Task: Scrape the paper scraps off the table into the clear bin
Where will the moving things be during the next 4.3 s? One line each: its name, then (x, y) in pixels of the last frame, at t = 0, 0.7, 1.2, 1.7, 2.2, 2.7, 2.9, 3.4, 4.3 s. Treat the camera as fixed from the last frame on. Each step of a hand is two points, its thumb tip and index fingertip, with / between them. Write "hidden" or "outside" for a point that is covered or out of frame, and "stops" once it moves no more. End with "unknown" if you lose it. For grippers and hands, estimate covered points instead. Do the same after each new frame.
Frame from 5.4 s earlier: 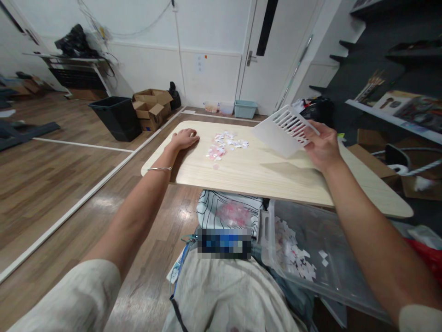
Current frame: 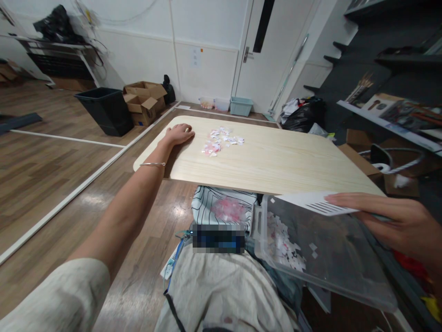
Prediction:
white slotted plastic scraper: (319, 203) (303, 174) (293, 159) (284, 146) (261, 135) (263, 145) (263, 136) (263, 145) (277, 148)
white paper scrap: hidden hidden hidden hidden (241, 142) (241, 142) (241, 142) (241, 156) (246, 165)
right hand: (348, 208)/(325, 203) (319, 179)/(301, 178) unknown

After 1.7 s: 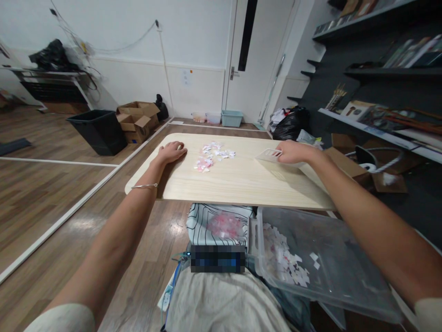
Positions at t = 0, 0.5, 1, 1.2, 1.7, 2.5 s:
white slotted plastic scraper: (273, 157) (251, 147) (253, 157) (252, 149) (254, 158) (266, 160)
white paper scrap: hidden (232, 156) (232, 156) (232, 156) (233, 169) (238, 178)
right hand: (283, 162)/(282, 163) (259, 154)/(260, 153) (259, 161)/(264, 156) (253, 157)/(255, 153) (258, 163)/(262, 159) (259, 172)/(262, 163)

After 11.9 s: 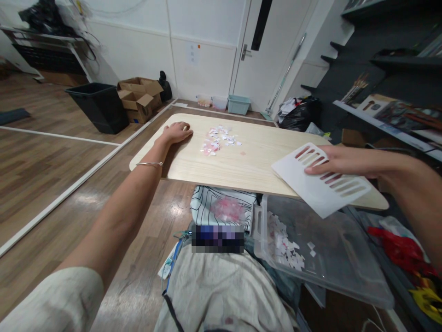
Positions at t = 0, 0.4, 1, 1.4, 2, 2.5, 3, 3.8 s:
white slotted plastic scraper: (320, 180) (294, 188) (265, 192) (266, 190) (262, 153) (253, 165) (244, 188) (254, 146)
right hand: (301, 169)/(299, 169) (276, 179)/(281, 176) (251, 184)/(256, 177) (254, 184)/(258, 175) (274, 161)/(259, 152) (271, 168)/(259, 171) (266, 193)/(252, 198) (266, 149)/(259, 150)

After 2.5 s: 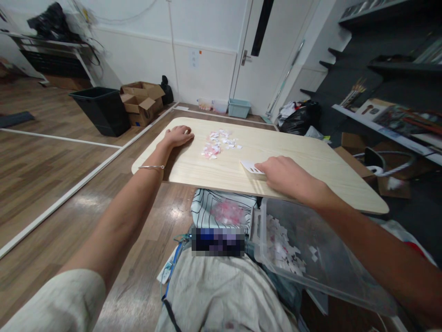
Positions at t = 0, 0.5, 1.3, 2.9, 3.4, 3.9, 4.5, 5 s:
white slotted plastic scraper: (253, 169) (245, 191) (254, 150) hidden hidden (308, 175) (309, 165) (249, 142)
white paper scrap: (238, 147) (238, 147) (240, 146) hidden hidden (285, 198) hidden hidden
right hand: (271, 172)/(259, 174) (266, 197)/(252, 201) (265, 152)/(259, 154) unknown

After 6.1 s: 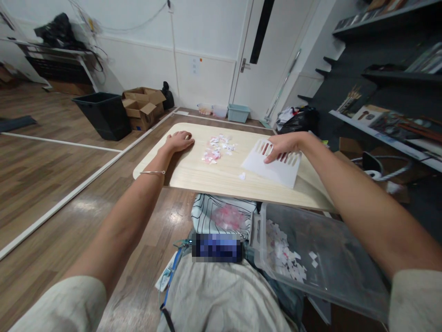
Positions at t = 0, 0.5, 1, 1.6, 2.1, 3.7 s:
white slotted plastic scraper: (272, 163) (257, 179) (253, 185) (260, 179) (256, 189) (251, 146)
white paper scrap: (242, 176) (234, 186) (228, 191) (228, 192) (228, 192) hidden
right hand: (261, 167)/(264, 159) (248, 182)/(251, 174) (248, 188)/(247, 180) (248, 164)/(255, 169) (242, 176)/(252, 178) (251, 144)/(257, 149)

